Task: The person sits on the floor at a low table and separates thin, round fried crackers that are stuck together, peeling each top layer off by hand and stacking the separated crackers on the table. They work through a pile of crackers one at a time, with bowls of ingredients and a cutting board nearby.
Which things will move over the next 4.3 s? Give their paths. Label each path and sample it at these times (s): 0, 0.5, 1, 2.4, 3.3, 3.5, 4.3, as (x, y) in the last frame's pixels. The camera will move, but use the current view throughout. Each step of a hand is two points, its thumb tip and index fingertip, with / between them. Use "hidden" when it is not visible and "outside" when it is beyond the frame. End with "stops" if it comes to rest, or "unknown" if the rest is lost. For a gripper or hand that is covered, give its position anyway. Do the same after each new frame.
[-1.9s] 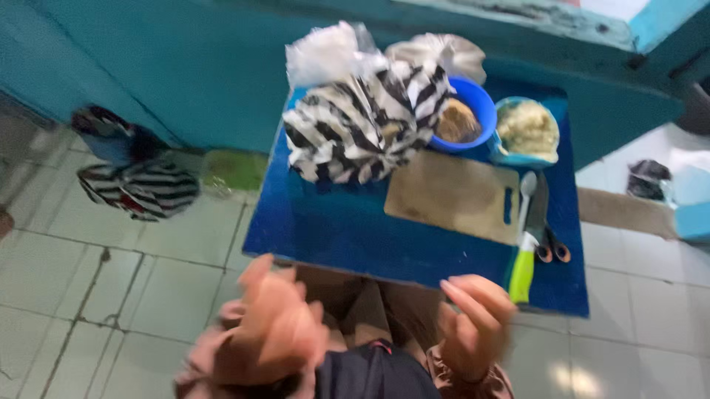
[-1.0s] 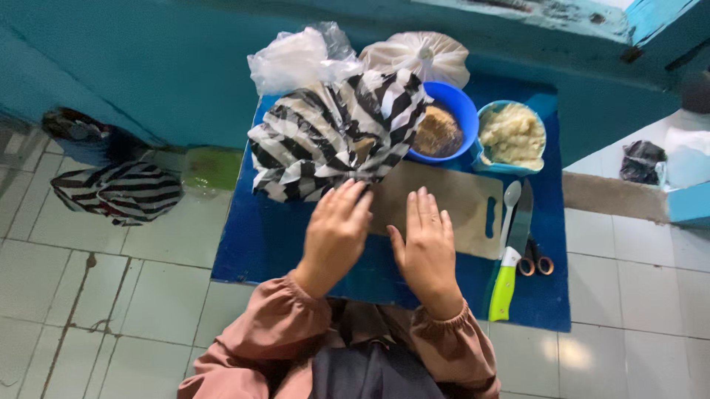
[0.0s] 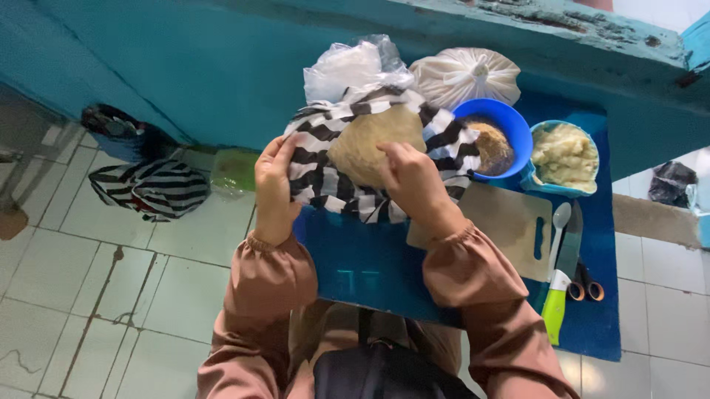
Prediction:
black-and-white striped plastic bag: (372, 153) (363, 143) (381, 136) (387, 133) (360, 146) (389, 160) (374, 162)
stack of thin round crackers: (375, 144) (364, 148) (374, 142) (400, 116) (450, 251) (476, 250) (463, 252)
left hand: (294, 134)/(305, 134) (278, 126)/(289, 117) (293, 147)/(303, 135) (395, 114)/(371, 95) (437, 188)/(424, 132) (392, 231)/(401, 179) (360, 224)/(355, 180)
right hand: (379, 165)/(379, 144) (362, 155)/(378, 139) (395, 121)/(399, 115) (411, 98)/(415, 81) (469, 305)/(488, 255) (496, 248)/(490, 235) (462, 169)/(458, 164)

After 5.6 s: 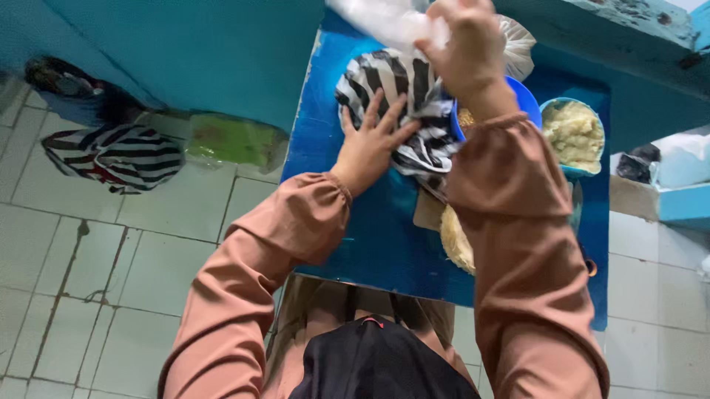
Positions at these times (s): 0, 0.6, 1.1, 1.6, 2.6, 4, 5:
black-and-white striped plastic bag: (397, 111) (375, 84) (375, 95) stops
clear plastic bag: (388, 20) (522, 123) (397, 238) (437, 241) (283, 186) (340, 234) (279, 176)
left hand: (394, 138)/(426, 114) (361, 101)/(393, 65) (336, 207)/(371, 180) (370, 223)/(363, 201) (149, 173)/(152, 136) (313, 169)/(349, 172) (196, 120)/(222, 99)
right hand: (413, 36)/(428, 9) (510, 212)/(554, 207) (421, 280)/(417, 277) (453, 270)/(446, 267) (387, 222)/(373, 214) (352, 203)/(365, 137) (406, 152)/(388, 134)

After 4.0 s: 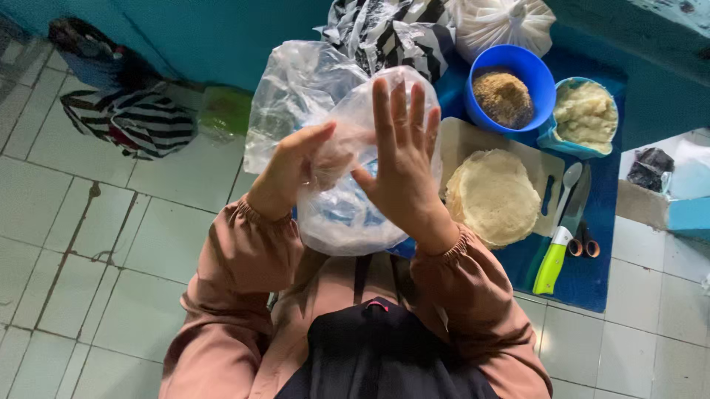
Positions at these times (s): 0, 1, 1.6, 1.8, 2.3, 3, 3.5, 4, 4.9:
clear plastic bag: (349, 150) (309, 81) (287, 137) (309, 146) (319, 157) (348, 190) (393, 219) outside outside
left hand: (323, 129)/(359, 137) (211, 68)/(238, 49) (186, 113)/(230, 108) (195, 87)/(254, 109) (352, 204)/(350, 199) (335, 225)/(330, 186) (381, 276)/(426, 204) (473, 174)/(497, 161) (480, 231)/(512, 205)
right hand: (359, 164)/(378, 89) (418, 116)/(401, 98) (384, 122)/(390, 105) (389, 166)/(403, 103) (367, 137)/(370, 120) (354, 226)/(353, 219) (421, 345)/(403, 252) outside (633, 84)/(608, 81)

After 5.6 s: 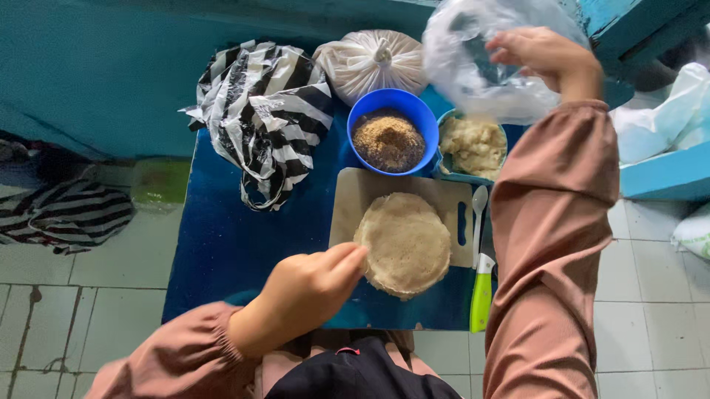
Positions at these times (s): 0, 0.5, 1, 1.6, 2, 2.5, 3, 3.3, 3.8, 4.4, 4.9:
clear plastic bag: (499, 58) (531, 58) (494, 44) (475, 113) stops
thin round layered cracker: hidden hidden hidden hidden hidden (387, 233) (419, 221) (478, 217) (433, 222) (413, 243) (395, 243)
left hand: (356, 273)/(361, 251) (304, 274)/(305, 258) (293, 269)/(292, 245) (317, 260)/(319, 248) (345, 272)/(346, 263) (366, 265)/(364, 252) (386, 258)/(366, 235) (381, 258)/(364, 236) (370, 228)/(388, 210) (379, 263)/(364, 220) (383, 260)/(382, 252)
right hand: (471, 51)/(473, 37) (443, 79)/(474, 24) (415, 54)/(442, 71) (500, 58)/(505, 57) (374, 283)/(387, 268) (403, 251)/(406, 250) (450, 232)/(449, 234) (527, 224)/(523, 224) (497, 224)/(488, 226) (471, 235)/(464, 231) (414, 250)/(411, 252)

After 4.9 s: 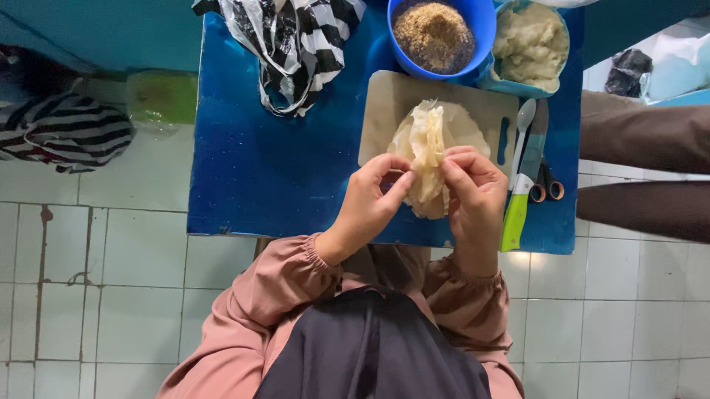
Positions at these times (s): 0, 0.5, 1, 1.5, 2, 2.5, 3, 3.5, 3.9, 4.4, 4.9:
thin round pale cracker: hidden hidden hidden hidden (404, 165) (397, 160) (423, 152) (456, 141) (456, 141) (456, 141) hidden
thin round pale cracker: hidden hidden hidden hidden hidden hidden hidden hidden hidden (391, 166) (465, 136)
thin round layered cracker: (428, 157) (427, 161) (429, 167) (429, 172) (484, 175) (562, 145) (437, 155) (367, 201) (339, 171) (328, 171) (322, 172)
left hand: (413, 176)/(411, 169) (416, 167)/(426, 155) (418, 187)/(420, 172) (406, 173)/(412, 176) (375, 153)/(391, 150) (368, 145)/(376, 132) (448, 226)/(458, 186) (296, 153)/(353, 153) (304, 165)/(342, 153) (307, 169)/(316, 163) (297, 178)/(291, 164)
right hand: (451, 164)/(447, 166) (439, 183)/(439, 182) (449, 180)/(449, 180) (462, 182)/(461, 179) (533, 177)/(524, 172) (552, 176)/(553, 177) (469, 170)/(471, 148) (395, 163)/(387, 149) (327, 209)/(342, 183) (422, 164)/(419, 153) (449, 166)/(458, 159)

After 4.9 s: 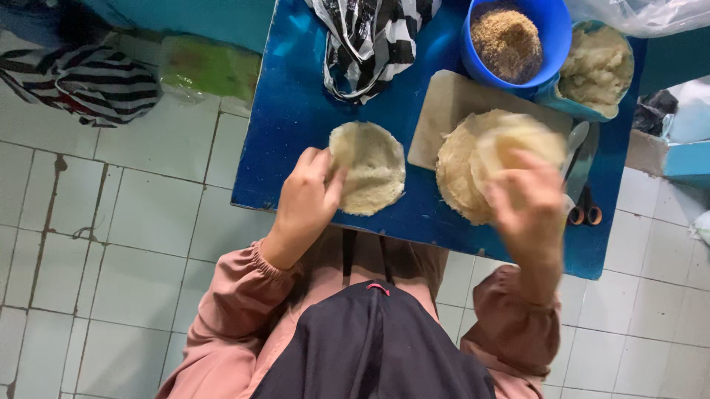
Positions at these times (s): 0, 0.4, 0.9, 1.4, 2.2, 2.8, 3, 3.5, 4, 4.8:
thin round pale cracker: (519, 153) (506, 166) stops
thin round layered cracker: (366, 167) (365, 160) (375, 157) (376, 163) (378, 170) (378, 169) (378, 168) (377, 168) (377, 170) (385, 185)
left hand: (342, 169)/(337, 154) (335, 175)/(339, 166) (362, 188)/(357, 182) (354, 180)/(350, 175) (354, 186)/(358, 184) (353, 181)/(357, 183) (356, 180)/(359, 182) (353, 175)/(357, 176) (365, 178)/(370, 172) (356, 187)/(361, 185)
right hand: (494, 180)/(506, 175) (346, 202)/(358, 183) (377, 183)/(370, 180) (365, 199)/(365, 192) (367, 200)/(367, 194) (379, 190)/(376, 190) (382, 188)/(378, 185) (381, 182)/(378, 183) (390, 186)/(386, 182) (413, 190)/(409, 191)

